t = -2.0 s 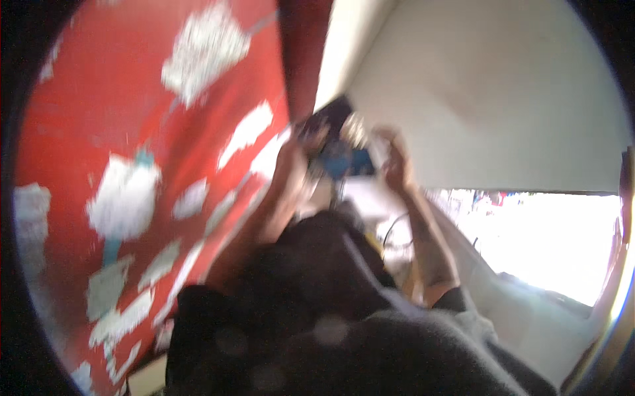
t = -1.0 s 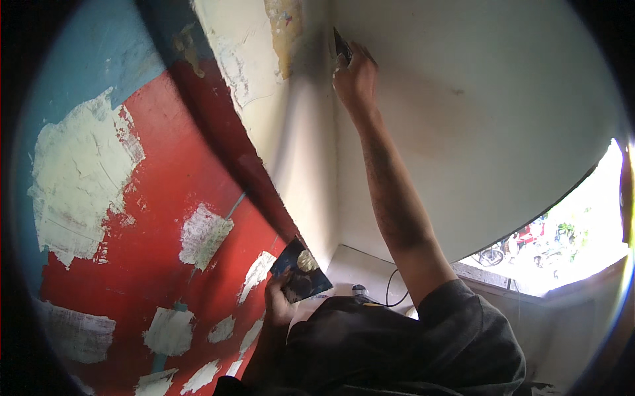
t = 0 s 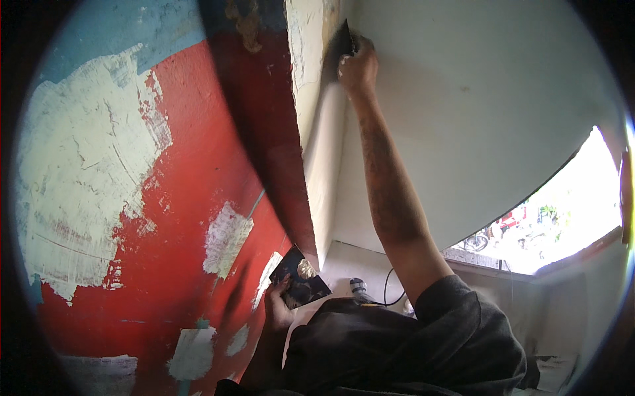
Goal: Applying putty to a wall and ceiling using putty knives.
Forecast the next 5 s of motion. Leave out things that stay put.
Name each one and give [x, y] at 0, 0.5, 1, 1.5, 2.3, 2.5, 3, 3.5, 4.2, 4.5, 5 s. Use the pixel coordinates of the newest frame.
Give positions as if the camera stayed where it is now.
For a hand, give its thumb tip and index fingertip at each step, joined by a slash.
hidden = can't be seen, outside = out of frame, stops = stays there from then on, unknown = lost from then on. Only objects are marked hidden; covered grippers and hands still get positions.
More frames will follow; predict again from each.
dark blue steel putty knife: [299, 279] [294, 282] [297, 280] [296, 283] [298, 284] [293, 282] [298, 272] [296, 263] [292, 258] [332, 267] [326, 258]
dark blue steel putty knife: [346, 42] [348, 67] [359, 58] [337, 56] [355, 45] [350, 43] [406, 144] [343, 270] [355, 251] [359, 254] [363, 247]
left hand: [284, 281]/[288, 269] [281, 284]/[288, 273] [281, 281]/[286, 271] [281, 284]/[286, 273] [284, 285]/[289, 276] [280, 283]/[286, 275] [282, 274]/[285, 264] [287, 259]/[288, 252] [294, 266]/[288, 259] [329, 273]/[329, 258] [317, 268]/[328, 250]
right hand: [347, 57]/[353, 39] [355, 80]/[354, 53] [361, 59]/[364, 40] [343, 72]/[344, 45] [356, 46]/[357, 28] [352, 49]/[356, 29] [420, 149]/[416, 118] [353, 288]/[345, 256] [375, 263]/[372, 259] [361, 256]/[359, 250] [378, 247]/[368, 245]

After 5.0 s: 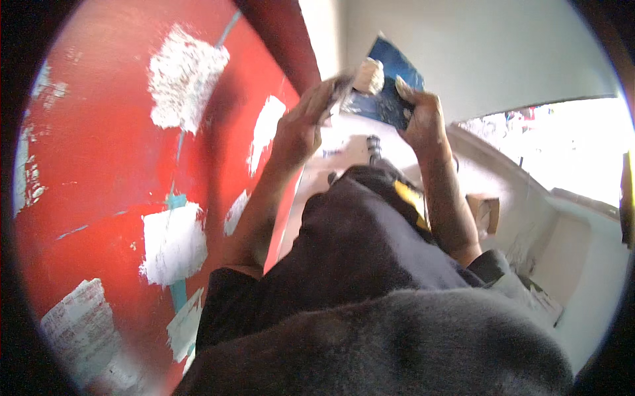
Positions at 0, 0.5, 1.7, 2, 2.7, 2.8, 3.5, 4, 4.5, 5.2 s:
dark blue steel putty knife: [337, 97] [315, 138] [313, 135] [311, 139] [305, 144] [306, 145] [310, 135] [300, 136] [300, 150] [303, 135]
left hand: [326, 110]/[340, 85] [313, 147]/[308, 141] [314, 145]/[303, 140] [311, 150]/[301, 143] [305, 150]/[298, 150] [306, 151]/[297, 150] [308, 143]/[299, 140] [298, 144]/[294, 147] [297, 156]/[291, 154] [301, 143]/[295, 139]

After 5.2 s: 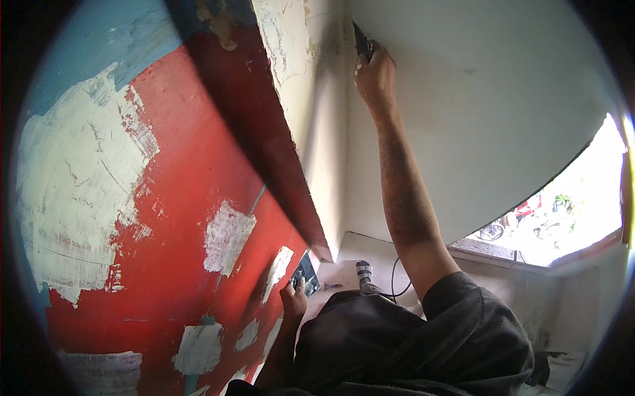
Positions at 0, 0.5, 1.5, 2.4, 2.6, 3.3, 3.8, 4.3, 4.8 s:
dark blue steel putty knife: [305, 274] [303, 276] [310, 272] [310, 274] [312, 269] [303, 269] [312, 269] [324, 219] [336, 229]
dark blue steel putty knife: [362, 45] [341, 54] [346, 8] [375, 14] [371, 11] [331, 12] [431, 160] [377, 196] [383, 211]
left hand: [303, 281]/[297, 276] [300, 281]/[297, 285] [306, 278]/[299, 271] [309, 277]/[305, 276] [311, 274]/[305, 271] [300, 274]/[294, 268] [299, 267]/[297, 259] [310, 219]/[310, 211] [325, 226]/[320, 220]
right hand: [363, 54]/[365, 44] [345, 69]/[347, 54] [345, 19]/[351, 13] [374, 14]/[383, 14] [365, 11]/[374, 7] [331, 25]/[336, 15] [443, 167]/[440, 147] [388, 203]/[390, 188] [400, 240]/[404, 208]

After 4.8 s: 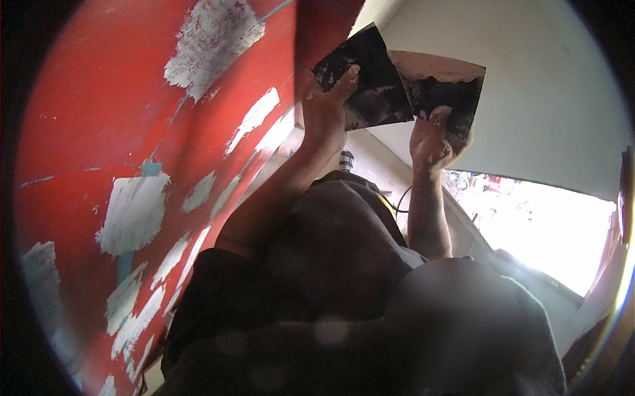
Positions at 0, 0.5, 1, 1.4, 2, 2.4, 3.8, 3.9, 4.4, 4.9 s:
dark blue steel putty knife: [365, 81] [361, 118] [321, 128] [344, 103] [339, 117] [331, 126] [284, 160] [283, 158] [285, 145] [275, 152]
dark blue steel putty knife: [442, 89] [426, 149] [377, 153] [405, 111] [396, 98] [363, 121] [511, 23] [556, 10] hidden hidden
left hand: [353, 71]/[346, 62] [349, 106]/[349, 92] [305, 115]/[312, 103] [319, 91]/[328, 79] [331, 99]/[337, 102] [327, 112]/[328, 113] [272, 158]/[277, 159] [275, 160]/[277, 156] [271, 153]/[269, 143] [272, 158]/[271, 155]
right hand: [447, 132]/[466, 102] [419, 186]/[430, 129] [365, 162]/[369, 122] [391, 130]/[397, 104] [405, 108]/[396, 91] [379, 127]/[357, 119] [524, 37]/[513, 7] unknown

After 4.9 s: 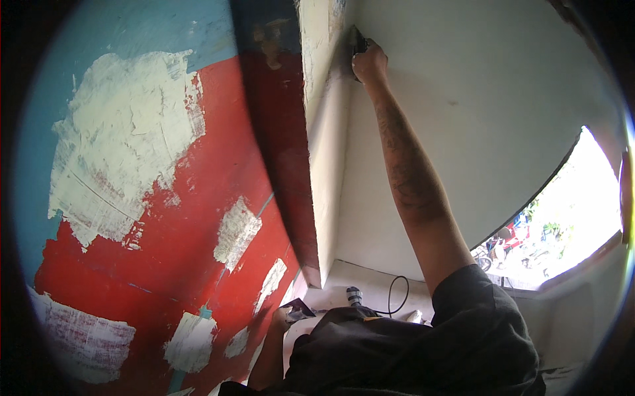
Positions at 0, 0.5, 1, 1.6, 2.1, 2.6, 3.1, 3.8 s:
dark blue steel putty knife: [357, 46] [355, 46] [334, 53] [382, 71] [364, 58] [351, 46] [343, 57] [369, 72]
right hand: [359, 54]/[361, 43] [356, 63]/[359, 49] [338, 72]/[341, 51] [378, 81]/[381, 60] [359, 60]/[364, 46] [351, 58]/[357, 45] [337, 73]/[340, 49] [367, 81]/[375, 65]

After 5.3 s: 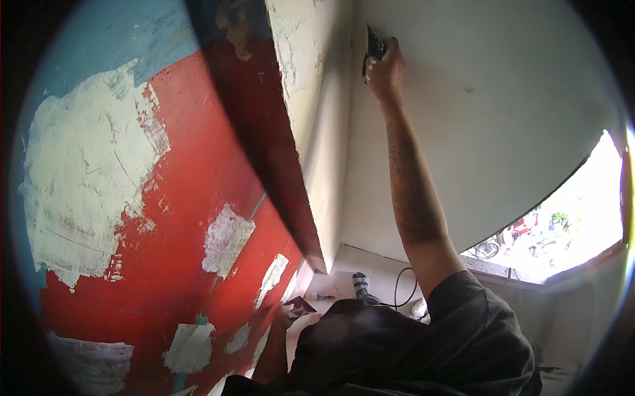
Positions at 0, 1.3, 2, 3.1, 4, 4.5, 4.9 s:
dark blue steel putty knife: [299, 307] [297, 303] [350, 229] [395, 254] [403, 354] [384, 365] [379, 356]
dark blue steel putty knife: [373, 49] [422, 164] [403, 206] [435, 326] outside [363, 394] [386, 368]
left hand: [282, 315]/[283, 313] [292, 301]/[295, 297] [342, 225]/[339, 217] [387, 247]/[392, 248] [404, 350]/[405, 351] [386, 361]/[387, 360] [379, 353]/[380, 351]
right hand: [350, 50]/[358, 37] [437, 182]/[438, 162] [408, 228]/[410, 204] [428, 334]/[432, 325] outside outside/[368, 394] [382, 371]/[390, 367]

